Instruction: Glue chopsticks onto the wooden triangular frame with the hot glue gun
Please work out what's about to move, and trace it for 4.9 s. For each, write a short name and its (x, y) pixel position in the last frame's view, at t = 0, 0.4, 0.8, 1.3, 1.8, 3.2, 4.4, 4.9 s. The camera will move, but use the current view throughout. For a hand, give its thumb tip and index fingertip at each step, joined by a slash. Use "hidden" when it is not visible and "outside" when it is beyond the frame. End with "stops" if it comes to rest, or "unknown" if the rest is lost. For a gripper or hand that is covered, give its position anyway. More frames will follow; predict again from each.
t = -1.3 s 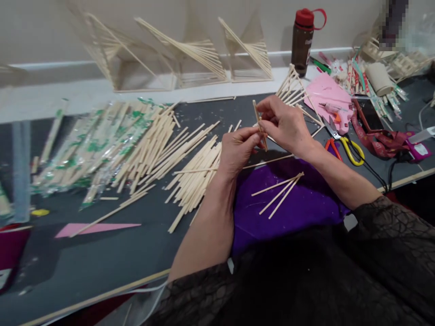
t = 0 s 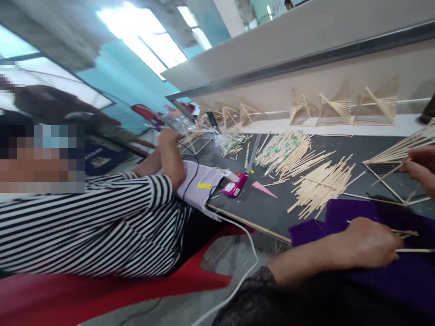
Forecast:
wooden chopstick: hidden hidden hidden (365, 153) (369, 164) (372, 167) (361, 160) (368, 163)
left hand: (402, 260)/(397, 256) (387, 233)/(389, 232) (389, 227)/(390, 241) (368, 157)/(366, 155) (370, 171)/(373, 169) (370, 173)/(375, 171) (369, 162)/(364, 162) (383, 172)/(373, 170)

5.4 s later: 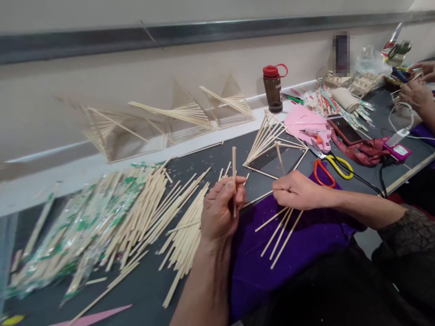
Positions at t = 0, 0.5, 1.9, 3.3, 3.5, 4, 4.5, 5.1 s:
wooden chopstick: (235, 181) (290, 156) (266, 145) (268, 147) stops
left hand: (237, 180)/(243, 182) (283, 165)/(290, 164) (249, 161)/(259, 162) (254, 162)/(258, 163) (255, 161)/(258, 163) (256, 159)/(259, 163) (256, 158)/(259, 164) (253, 163)/(258, 163)
right hand: (278, 195)/(289, 200) (293, 145)/(288, 146) (277, 125)/(280, 126) (286, 131)/(286, 130) stops

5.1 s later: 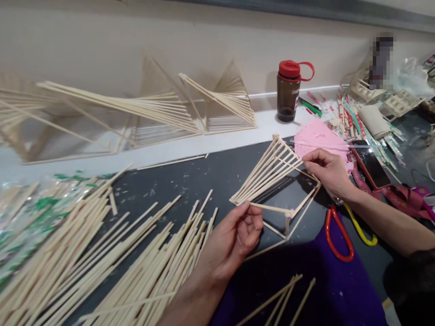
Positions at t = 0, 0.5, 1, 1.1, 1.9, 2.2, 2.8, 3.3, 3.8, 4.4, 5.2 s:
wooden chopstick: (275, 182) (275, 182) (281, 185) (281, 185) hidden hidden (266, 259) outside (307, 316) (305, 295) (310, 299)
pink hot glue gun: hidden hidden hidden hidden (351, 177) (351, 177) (336, 166) (382, 163) (381, 215) (374, 229) (374, 230)
left hand: (249, 203)/(257, 213) (250, 203)/(258, 212) (264, 213)/(268, 219) (270, 219)/(277, 219) (279, 193)/(273, 191) (275, 202)/(269, 200) (245, 265)/(247, 258) (275, 296)/(268, 282) (305, 275)/(297, 255) (309, 271)/(308, 259) (314, 276)/(312, 260)
right hand: (304, 165)/(302, 162) (303, 164)/(300, 161) (312, 165)/(308, 164) (313, 167)/(310, 166) (372, 191)/(364, 191) (368, 200)/(360, 199) (337, 177)/(343, 180) (379, 187)/(376, 179) (388, 243)/(365, 225) (378, 260)/(366, 256) (373, 260)/(368, 276)

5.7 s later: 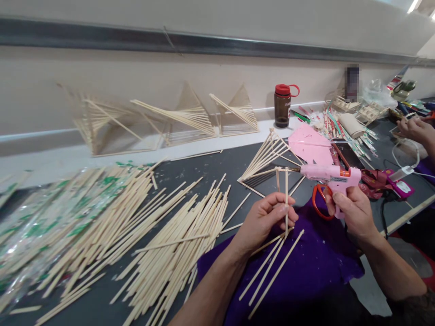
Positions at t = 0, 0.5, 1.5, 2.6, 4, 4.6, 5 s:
wooden chopstick: (286, 201) (286, 201) (283, 200) (285, 202) (181, 182) (265, 162) (269, 159)
pink hot glue gun: (332, 177) (337, 167) (314, 151) (315, 150) (334, 156) stops
left hand: (293, 206)/(294, 206) (292, 206)/(293, 206) (290, 204)/(289, 204) (291, 205)/(292, 205) (236, 215)/(233, 212) (258, 167)/(257, 167) (263, 164)/(262, 164)
right hand: (333, 193)/(331, 202) (335, 181)/(331, 184) (313, 167)/(315, 164) (315, 167)/(316, 164) (333, 160)/(331, 161) (323, 163)/(320, 159) (300, 149)/(294, 150)

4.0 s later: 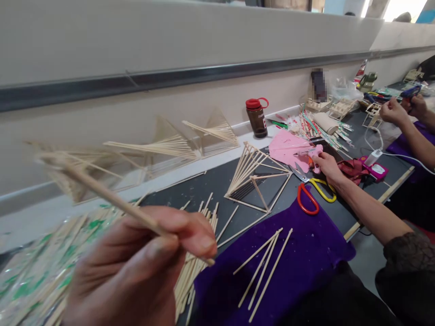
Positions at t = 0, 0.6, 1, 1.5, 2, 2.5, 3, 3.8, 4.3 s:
wooden chopstick: (129, 210) (242, 174) (248, 171) (251, 170) (252, 171) stops
left hand: (186, 226)/(186, 224) (234, 181)/(236, 180) (242, 176)/(243, 177) (247, 174)/(248, 176) (252, 174)/(250, 176) stops
right hand: (311, 158)/(311, 159) (301, 163)/(299, 160) (278, 154)/(273, 157) (277, 160)/(271, 159) (280, 150)/(279, 154) (271, 158)/(270, 166) (270, 159)/(267, 166) (271, 162)/(265, 162) (269, 158)/(270, 166)

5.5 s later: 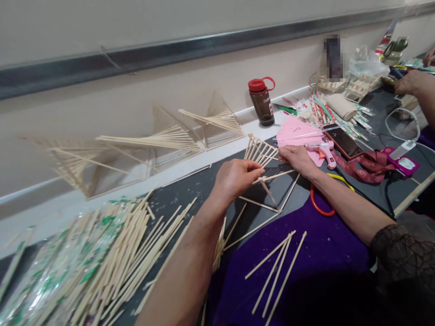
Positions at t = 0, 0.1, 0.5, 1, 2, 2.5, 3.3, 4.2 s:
wooden chopstick: (262, 166) (263, 167) (259, 172) (253, 176) (257, 181) (258, 182) (259, 180) (254, 184)
triangular chopstick frame: (265, 173) (265, 173) (267, 173) (268, 173) (261, 172) (254, 177) (251, 180) (250, 175)
left hand: (262, 171)/(261, 172) (262, 170)/(262, 173) (251, 175)/(254, 180) (249, 188)/(252, 182) (259, 193)/(262, 187) (259, 191)/(262, 186) (262, 190)/(264, 183) (250, 193)/(260, 183)
right hand: (279, 150)/(280, 160) (279, 150)/(279, 159) (280, 150)/(282, 158) (279, 150)/(281, 158) (260, 150)/(266, 154) (277, 116)/(274, 120) (269, 200)/(291, 211) (251, 194)/(259, 193)

